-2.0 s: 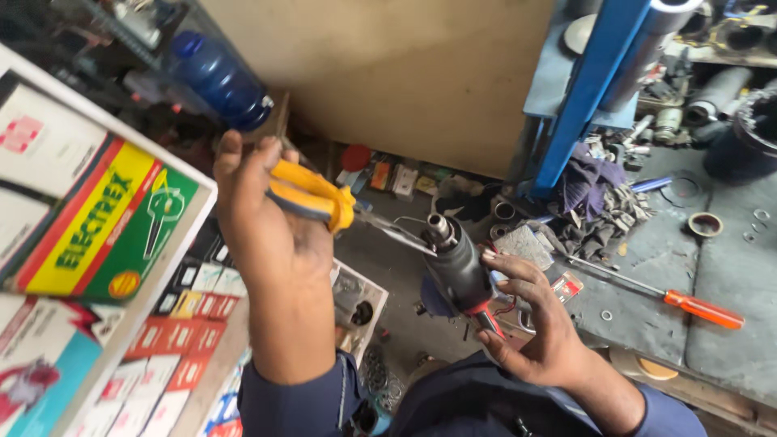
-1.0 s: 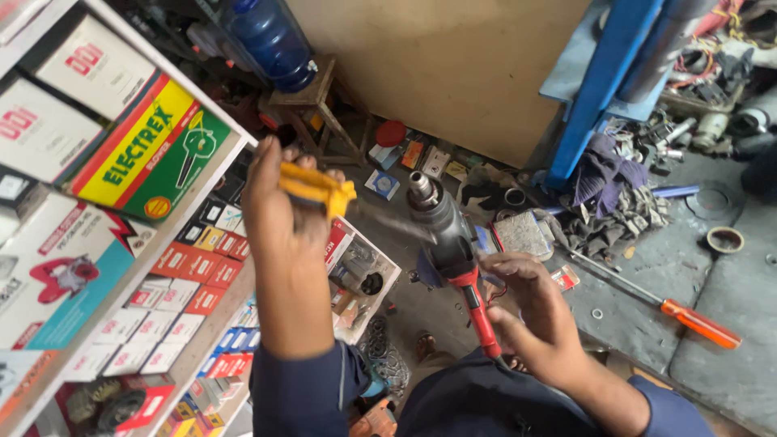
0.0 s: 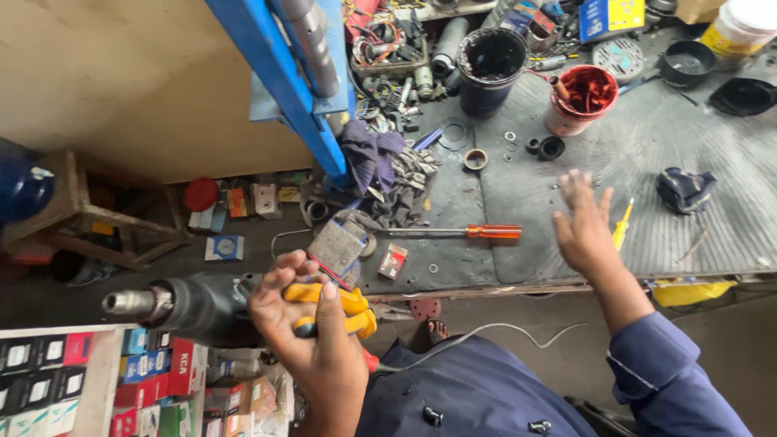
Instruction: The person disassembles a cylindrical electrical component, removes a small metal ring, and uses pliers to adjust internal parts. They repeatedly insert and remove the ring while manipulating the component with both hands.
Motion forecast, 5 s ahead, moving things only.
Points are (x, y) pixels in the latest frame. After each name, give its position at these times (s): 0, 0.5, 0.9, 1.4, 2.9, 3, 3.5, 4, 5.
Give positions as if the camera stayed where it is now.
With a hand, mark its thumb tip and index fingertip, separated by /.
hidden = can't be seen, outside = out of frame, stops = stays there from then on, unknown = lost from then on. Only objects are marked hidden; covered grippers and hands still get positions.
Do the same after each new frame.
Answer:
yellow-handled long-nose pliers: (348, 312) (389, 372) (379, 264) (340, 216) (468, 271) (528, 236) (563, 222) hidden hidden
left hand: (329, 290)/(293, 276) (392, 365)/(361, 348) (194, 373)/(119, 380) (138, 361)/(86, 355) (367, 345)/(373, 344) (394, 330)/(397, 343) (411, 333)/(411, 329) (393, 338)/(395, 334) (106, 329)/(94, 301)
right hand: (561, 213)/(567, 178) (409, 364)/(402, 285) (390, 223)/(366, 242) (358, 196)/(324, 196) (551, 258)/(496, 232) (611, 237)/(571, 212) (578, 227)/(580, 222) (401, 340)/(398, 318) (406, 328)/(400, 312)

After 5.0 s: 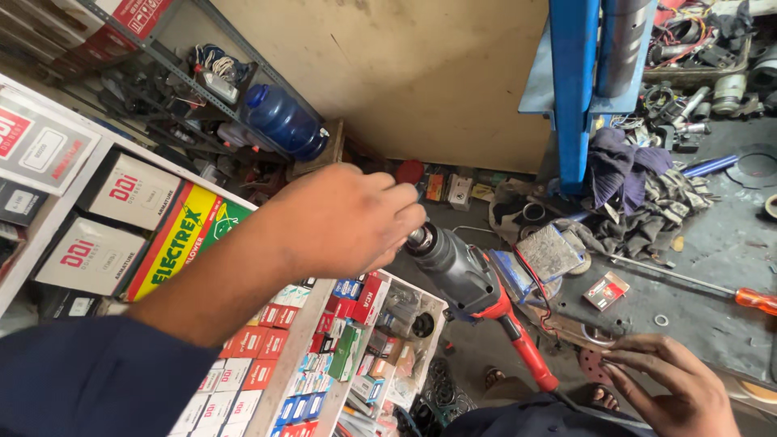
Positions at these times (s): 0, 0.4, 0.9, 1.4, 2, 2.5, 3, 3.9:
left hand: (391, 248)/(392, 226) (411, 248)/(395, 231) (422, 240)/(390, 258) (403, 245)/(388, 232) (415, 239)/(380, 249) (418, 242)/(386, 237) (424, 223)/(387, 257) (411, 234)/(388, 236)
right hand: (613, 372)/(612, 351) (623, 365)/(619, 346) (620, 361)/(614, 339) (624, 360)/(622, 339) (613, 360)/(605, 338) (600, 360)/(599, 341) (643, 345)/(650, 333) (734, 297)/(749, 287)

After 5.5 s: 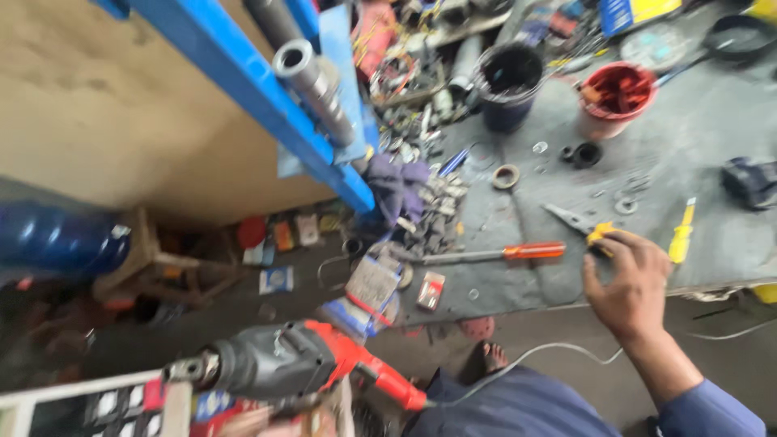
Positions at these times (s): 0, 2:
yellow-handled long-nose pliers: (595, 232) (509, 275)
left hand: (295, 395)/(274, 378) outside/(283, 419)

